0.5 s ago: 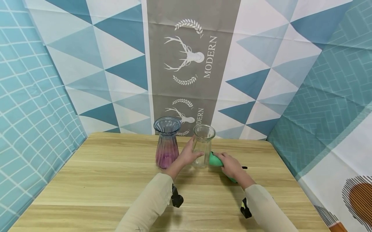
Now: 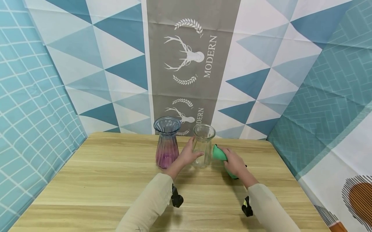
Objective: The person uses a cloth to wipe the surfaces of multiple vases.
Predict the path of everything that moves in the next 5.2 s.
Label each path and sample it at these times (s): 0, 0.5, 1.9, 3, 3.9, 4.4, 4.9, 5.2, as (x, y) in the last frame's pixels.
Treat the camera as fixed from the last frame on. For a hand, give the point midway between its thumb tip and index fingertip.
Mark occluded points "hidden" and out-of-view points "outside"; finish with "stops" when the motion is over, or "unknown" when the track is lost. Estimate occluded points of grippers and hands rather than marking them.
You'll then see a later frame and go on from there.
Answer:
green cloth: (221, 155) (220, 150) (218, 159) (222, 148) (219, 148) (218, 151) stops
right hand: (219, 155) (218, 148) (215, 159) (221, 145) (216, 144) (215, 148) (214, 153) (215, 155)

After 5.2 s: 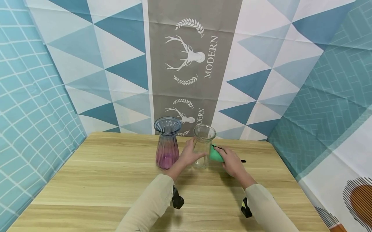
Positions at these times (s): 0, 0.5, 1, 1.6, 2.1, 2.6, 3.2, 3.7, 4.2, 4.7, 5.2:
right hand: (215, 156) (216, 156) (220, 148) (220, 146) (217, 146) (215, 152) (215, 159) (217, 154) (219, 145) (217, 147) (215, 152)

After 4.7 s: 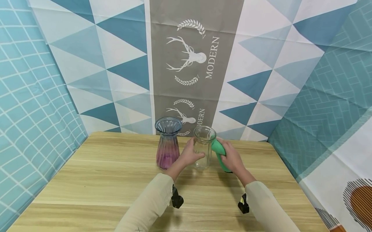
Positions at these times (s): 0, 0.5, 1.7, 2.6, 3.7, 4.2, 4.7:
green cloth: (219, 151) (219, 156) (222, 153) (221, 149) (218, 157) (218, 162) (220, 159)
right hand: (217, 147) (216, 153) (220, 150) (219, 146) (215, 155) (216, 162) (218, 158)

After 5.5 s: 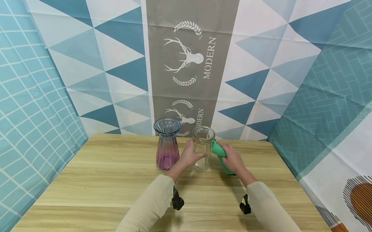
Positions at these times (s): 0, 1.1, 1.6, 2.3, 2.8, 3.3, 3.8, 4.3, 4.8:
green cloth: (219, 152) (218, 161) (220, 155) (220, 150) (220, 150) (219, 151) (218, 155) (217, 161) (220, 157)
right hand: (217, 149) (215, 160) (218, 153) (217, 147) (217, 146) (216, 147) (214, 153) (214, 161) (218, 154)

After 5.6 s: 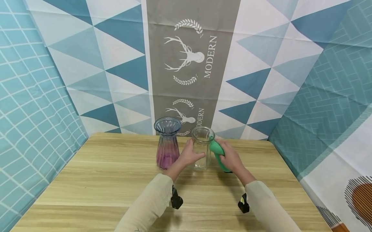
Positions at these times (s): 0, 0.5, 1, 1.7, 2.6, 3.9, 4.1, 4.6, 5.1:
green cloth: (218, 151) (218, 156) (218, 162) (222, 151) (218, 156) (221, 154) (220, 152) (218, 151) (217, 156)
right hand: (215, 147) (215, 155) (215, 161) (219, 147) (215, 153) (219, 151) (218, 148) (215, 146) (215, 153)

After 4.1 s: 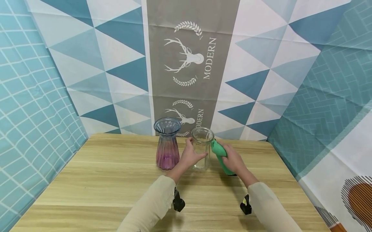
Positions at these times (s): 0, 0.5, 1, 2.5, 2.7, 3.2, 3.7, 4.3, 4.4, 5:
green cloth: (220, 152) (218, 151) (217, 156) (219, 149) (218, 151) (217, 157) (216, 162) (219, 151) stops
right hand: (217, 149) (215, 147) (214, 153) (216, 146) (215, 146) (214, 155) (214, 162) (216, 148) (216, 147) (214, 149)

